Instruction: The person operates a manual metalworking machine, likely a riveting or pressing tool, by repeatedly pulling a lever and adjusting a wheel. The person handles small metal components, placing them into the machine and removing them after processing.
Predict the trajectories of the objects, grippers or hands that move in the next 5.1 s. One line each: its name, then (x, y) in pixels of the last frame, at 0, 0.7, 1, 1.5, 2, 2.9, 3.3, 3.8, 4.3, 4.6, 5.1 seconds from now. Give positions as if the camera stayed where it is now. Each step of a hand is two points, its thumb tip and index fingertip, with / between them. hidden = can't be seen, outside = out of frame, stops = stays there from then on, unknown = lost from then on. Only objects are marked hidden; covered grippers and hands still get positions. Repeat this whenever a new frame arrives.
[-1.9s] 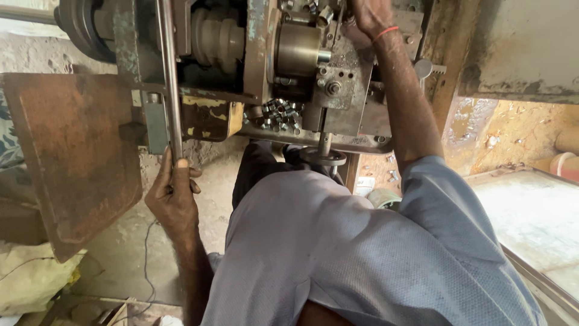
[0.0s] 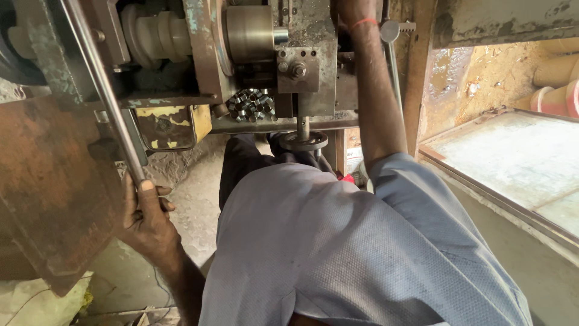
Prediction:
long polished steel lever: (102, 86) (93, 86) (99, 92) (96, 98) (118, 118) (105, 117) (106, 115) (89, 138) (104, 125) (114, 114) (70, 116)
left hand: (147, 184)/(130, 168) (144, 185)/(125, 170) (140, 184)/(129, 169) (135, 187)/(124, 169) (145, 184)/(134, 159) (142, 194)/(131, 164) (140, 189)/(128, 157) (124, 233)/(135, 197) (140, 212)/(149, 175) (116, 193)/(116, 179) (16, 238)/(19, 214)

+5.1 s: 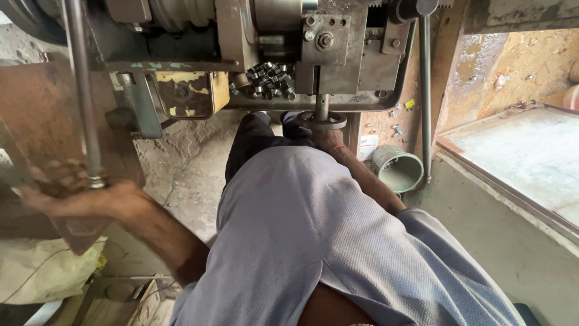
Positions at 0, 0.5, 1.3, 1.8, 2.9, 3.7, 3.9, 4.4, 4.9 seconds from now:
long polished steel lever: (81, 77) (43, 60) (33, 36) (74, 48) (27, 29) (23, 29) (22, 29) (21, 33) (22, 36)
round metal handwheel: (321, 120) (318, 118) (315, 116) (313, 120) (316, 108) (314, 104) (313, 103) (309, 90) (309, 91)
left hand: (23, 200)/(26, 176) outside outside (40, 181)/(61, 168) outside outside outside outside outside
right hand: (311, 127)/(312, 121) (301, 128)/(303, 121) (295, 126)/(300, 123) (297, 130)/(298, 124) (318, 143)/(313, 144) (330, 131)/(327, 127) (296, 131)/(296, 126) (338, 124)/(315, 132) (348, 124)/(322, 133)

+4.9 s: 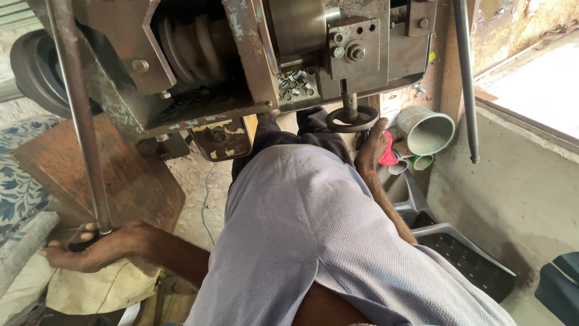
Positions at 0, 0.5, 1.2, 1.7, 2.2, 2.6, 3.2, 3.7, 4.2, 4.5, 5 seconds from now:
long polished steel lever: (81, 111) (86, 114) (99, 115) (87, 116) stops
left hand: (53, 259)/(57, 238) (52, 257)/(68, 241) (98, 235)/(74, 248) (48, 254)/(67, 244) (48, 256)/(65, 240) (49, 255)/(65, 239) (52, 254)/(61, 238) (50, 257)/(64, 240) (46, 258)/(69, 243) (49, 260)/(72, 242) (48, 256)/(66, 240)
right hand: (387, 120)/(359, 130) (332, 130)/(334, 131) (357, 125)/(357, 115) (363, 132)/(356, 130) (377, 121)/(355, 129) (385, 120)/(362, 137) (352, 135)/(346, 138) (334, 132)/(334, 126) (350, 129)/(343, 140) (387, 117)/(361, 130) (349, 124)/(348, 124)

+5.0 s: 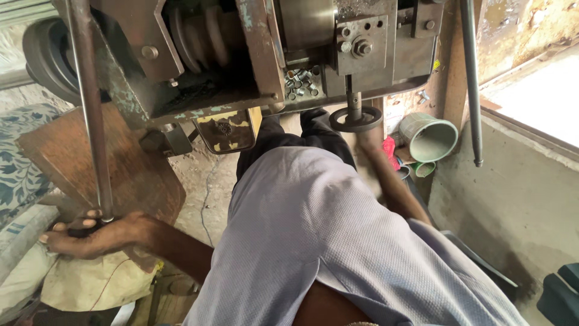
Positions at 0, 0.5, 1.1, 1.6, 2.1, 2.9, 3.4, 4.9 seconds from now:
left hand: (48, 243)/(66, 228) (62, 243)/(75, 228) (43, 245)/(60, 228) (46, 245)/(66, 227) stops
right hand: (352, 121)/(352, 120) (358, 121)/(353, 115) (337, 122)/(337, 125) (389, 114)/(365, 126) (365, 123)/(362, 126) (362, 133)/(365, 119) (379, 117)/(358, 125) (339, 134)/(335, 131)

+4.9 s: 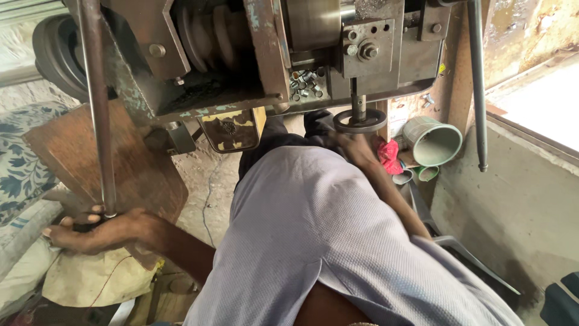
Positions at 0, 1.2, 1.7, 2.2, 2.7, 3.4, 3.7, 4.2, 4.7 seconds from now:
long polished steel lever: (99, 100) (97, 98) (100, 101) (100, 100) (96, 99) (97, 100) (96, 99) (119, 99) (132, 111)
left hand: (52, 236)/(70, 223) (53, 234)/(68, 219) (67, 234)/(68, 223) (54, 232)/(76, 222) (51, 236)/(74, 221) (58, 234)/(78, 222) (58, 235)/(73, 221) (129, 202)/(92, 220) (143, 209)/(126, 214)
right hand: (344, 136)/(340, 133) (336, 127)/(342, 126) (345, 131)/(344, 126) (371, 136)/(368, 123) (384, 117)/(365, 124) (339, 128)/(340, 128) (366, 135)/(361, 138) (349, 124)/(348, 120) (348, 123)/(343, 115)

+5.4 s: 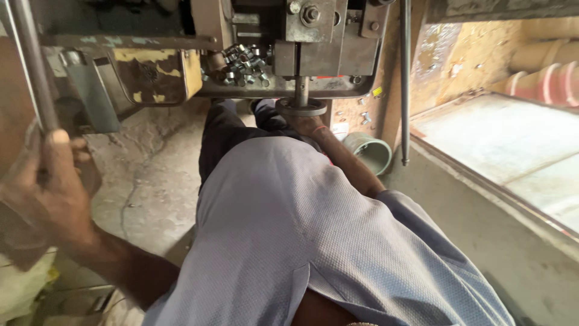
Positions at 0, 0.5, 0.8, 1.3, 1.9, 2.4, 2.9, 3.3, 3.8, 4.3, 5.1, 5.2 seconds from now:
long polished steel lever: (34, 63) (60, 80) (35, 61) outside outside outside outside outside outside outside outside outside
round metal handwheel: (301, 108) (304, 102) (292, 101) (283, 108) (273, 116) (266, 116) (274, 117) (273, 117) (279, 113) (280, 114) (273, 105) (273, 105)
left hand: (56, 135)/(46, 119) (97, 115)/(84, 129) (76, 98)/(52, 112) (46, 106)/(46, 127) (46, 115)/(20, 116) (29, 121)/outside outside outside outside outside outside outside
right hand: (283, 112)/(280, 107) (291, 106)/(279, 98) (285, 110)/(276, 101) (276, 113)/(270, 104) (256, 124)/(253, 118) (246, 117)/(251, 117) (260, 120)/(255, 115) (260, 119)/(258, 117) (241, 122)/(248, 123) (290, 120)/(287, 116) (300, 108)/(276, 119) (304, 109)/(279, 119)

